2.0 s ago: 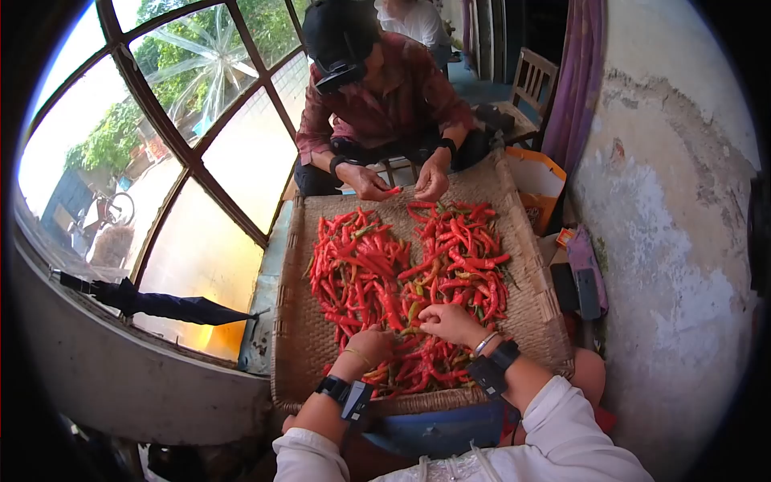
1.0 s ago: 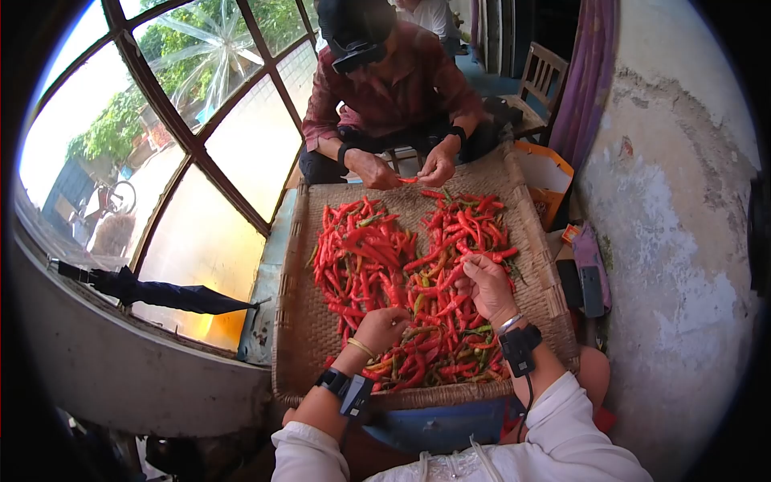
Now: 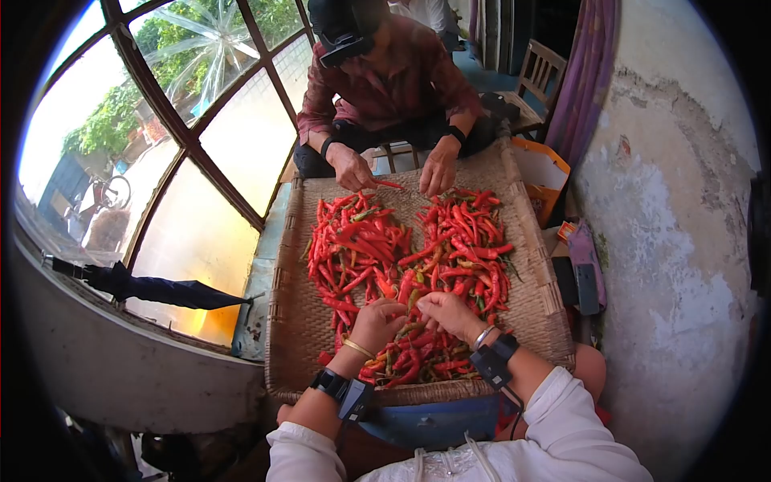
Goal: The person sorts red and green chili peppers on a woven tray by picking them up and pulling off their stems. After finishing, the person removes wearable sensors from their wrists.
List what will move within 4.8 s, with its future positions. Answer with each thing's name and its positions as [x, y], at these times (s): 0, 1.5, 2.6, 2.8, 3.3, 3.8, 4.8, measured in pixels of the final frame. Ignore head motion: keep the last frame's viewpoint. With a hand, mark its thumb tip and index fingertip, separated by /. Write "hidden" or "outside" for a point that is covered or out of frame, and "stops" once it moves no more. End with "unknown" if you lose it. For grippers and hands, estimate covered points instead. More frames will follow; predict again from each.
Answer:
red chili pepper: hidden hidden [415, 321] [421, 325] [463, 249] hidden hidden
left hand: [405, 319]/[403, 309] [403, 327]/[404, 309] [405, 326]/[407, 320] [410, 329]/[413, 324] [407, 320]/[407, 306] [420, 340]/[424, 332] [406, 323]/[409, 318]
right hand: [420, 306]/[419, 310] [410, 326]/[409, 324] [414, 308]/[416, 311] [415, 307]/[415, 315] [476, 253]/[468, 257] [417, 306]/[414, 316] [423, 309]/[417, 308]

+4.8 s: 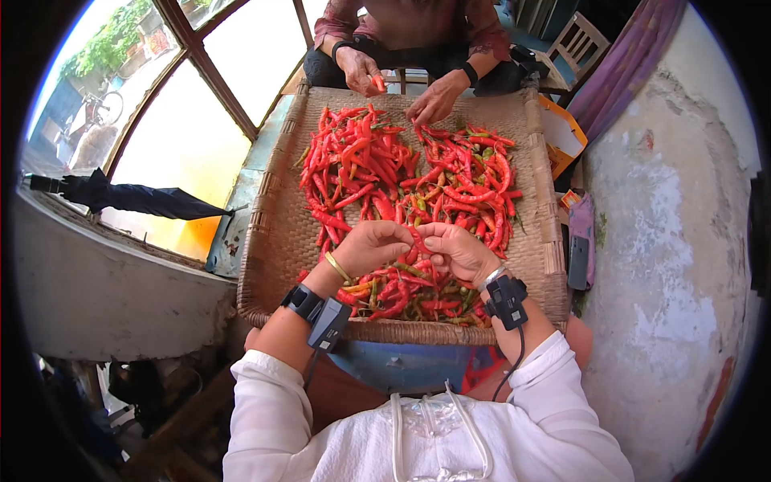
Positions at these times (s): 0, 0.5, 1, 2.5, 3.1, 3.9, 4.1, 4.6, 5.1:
curved red chili pepper: hidden hidden hidden [406, 253] [465, 278] hidden hidden hidden hidden
left hand: [406, 249]/[409, 243] [379, 172]/[383, 144] [368, 163]/[366, 133] [398, 226]/[394, 226] [448, 295]/[450, 268] [374, 182]/[370, 171] [334, 205]/[332, 197] [343, 235]/[344, 221] [391, 243]/[391, 232]
right hand: [427, 237]/[419, 235] [461, 222]/[450, 217] [453, 232]/[443, 230] [442, 291]/[437, 281] [462, 284]/[454, 281] [472, 260]/[460, 259] [462, 267]/[452, 265] [460, 263]/[451, 262] [454, 267]/[446, 264]

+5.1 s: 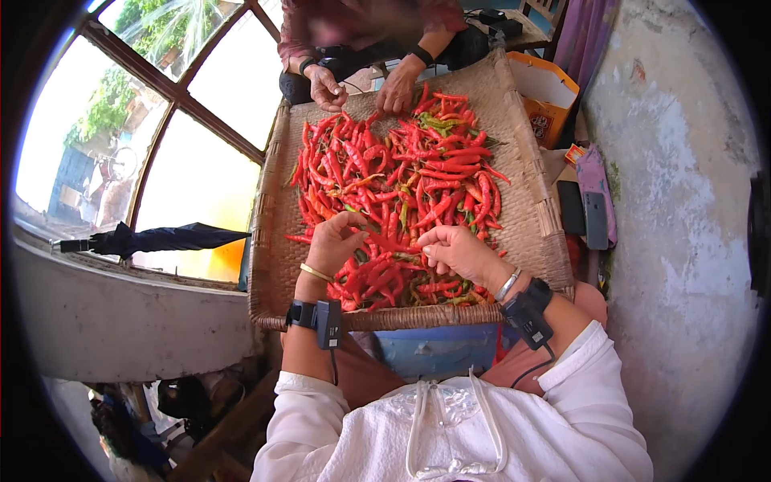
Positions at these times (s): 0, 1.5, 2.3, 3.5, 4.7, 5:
left hand: [366, 235]/[364, 225] [363, 226]/[349, 226] [365, 251]/[363, 240] [362, 259]/[365, 257] [375, 247]/[366, 241] [382, 251]/[367, 252]
right hand: [425, 248]/[420, 246] [437, 279]/[441, 268] [373, 258]/[377, 258] [379, 239]/[373, 227] [375, 224]/[371, 200] [372, 230]/[368, 216]

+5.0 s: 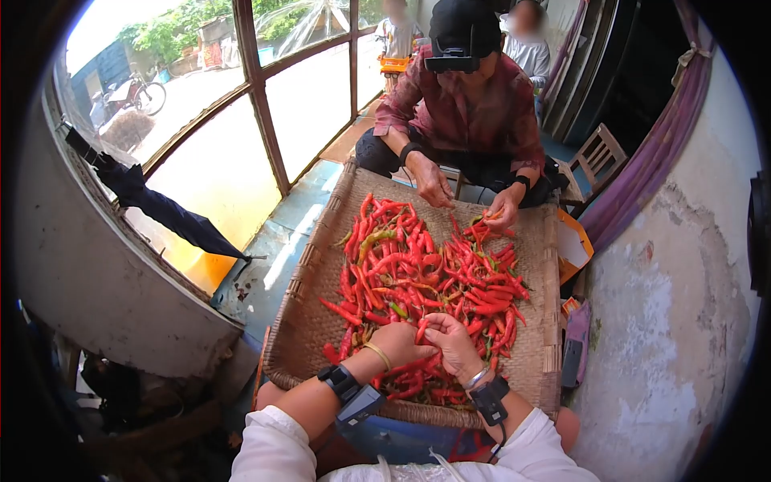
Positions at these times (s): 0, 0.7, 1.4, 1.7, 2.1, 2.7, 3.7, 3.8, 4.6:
long red chili pepper: [422, 331] [457, 309] hidden hidden hidden hidden hidden hidden hidden
orange-red chili pepper: hidden hidden [427, 338] [460, 316] hidden hidden hidden hidden hidden
left hand: [433, 354]/[410, 348] [425, 349]/[413, 341] [424, 350]/[416, 343] [419, 345]/[410, 342] [401, 344]/[398, 330] [403, 358]/[401, 350] [423, 337]/[414, 329] [423, 336]/[414, 329] [429, 341]/[429, 333]
right hand: [427, 332]/[426, 319] [482, 301]/[478, 299] [432, 328]/[429, 331] [488, 298]/[482, 304] [456, 311]/[447, 310] [420, 364]/[424, 349] [506, 295]/[498, 298] [504, 296]/[497, 298] [437, 325]/[429, 337]

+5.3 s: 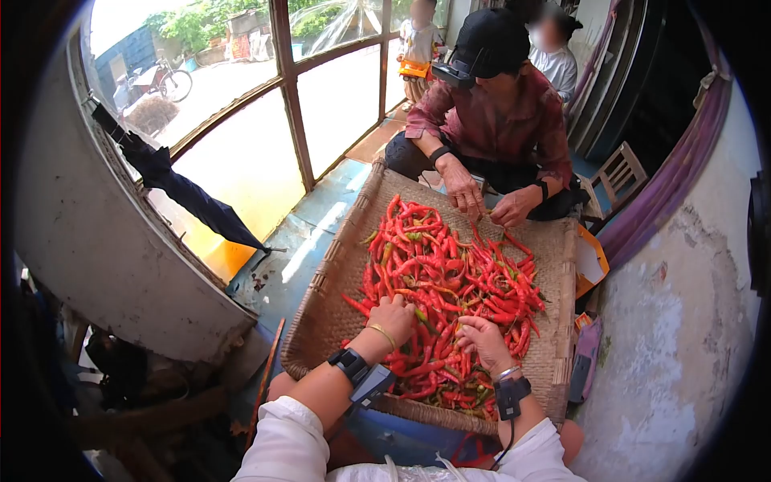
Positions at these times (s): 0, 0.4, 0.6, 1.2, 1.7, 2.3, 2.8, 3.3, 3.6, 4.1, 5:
red chili pepper: hidden hidden hidden hidden [455, 348] [445, 320] [497, 304] hidden hidden hidden hidden
green chili pepper: [419, 315] [419, 315] [419, 315] [419, 315] [419, 315] [418, 314] [417, 314] [422, 316] [432, 319] [418, 316] [438, 326]
orange-red chili pepper: hidden hidden hidden hidden hidden hidden hidden hidden [429, 350] [450, 337] [515, 288]
left hand: [410, 327]/[409, 311] [401, 338]/[403, 328] [403, 338]/[402, 332] [432, 348]/[430, 339] [446, 353]/[443, 348] [432, 334]/[432, 324] [433, 343]/[432, 332] [402, 339]/[399, 329] [416, 342]/[415, 333] [443, 347]/[453, 316] [422, 336]/[418, 329]
right hand: [464, 327]/[460, 321] [429, 365]/[430, 353] [432, 363]/[432, 350] [441, 371]/[435, 356] [462, 337]/[455, 330] [472, 322]/[476, 311] [517, 301]/[514, 298] [428, 356]/[428, 339] [425, 360]/[424, 345] [463, 326]/[459, 328] [437, 341]/[432, 338]

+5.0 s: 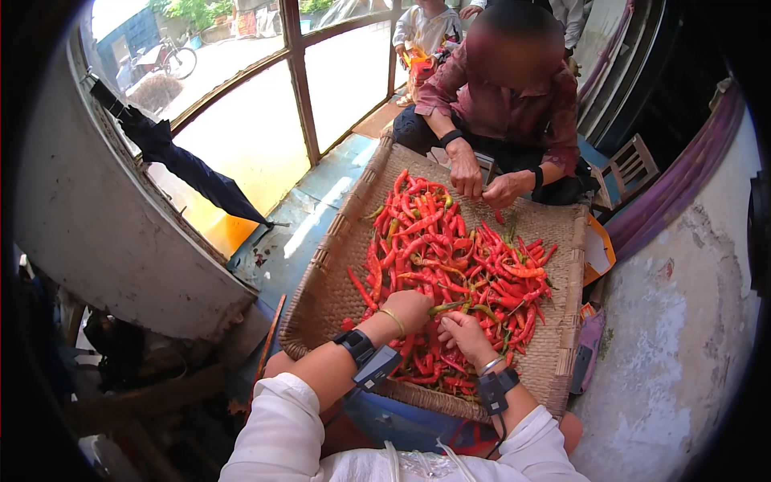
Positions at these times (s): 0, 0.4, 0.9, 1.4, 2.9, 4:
green chili pepper: [445, 307] [493, 301] [522, 250] [522, 250] hidden hidden
left hand: [426, 317]/[422, 309] [443, 326]/[443, 320] [457, 347]/[462, 337] [422, 339]/[419, 333] [474, 299]/[470, 287] [422, 313]/[424, 310]
right hand: [442, 323]/[437, 320] [494, 296]/[488, 296] [459, 306]/[452, 302] [429, 355]/[429, 342] [537, 329]/[538, 316] [389, 441]/[391, 427]

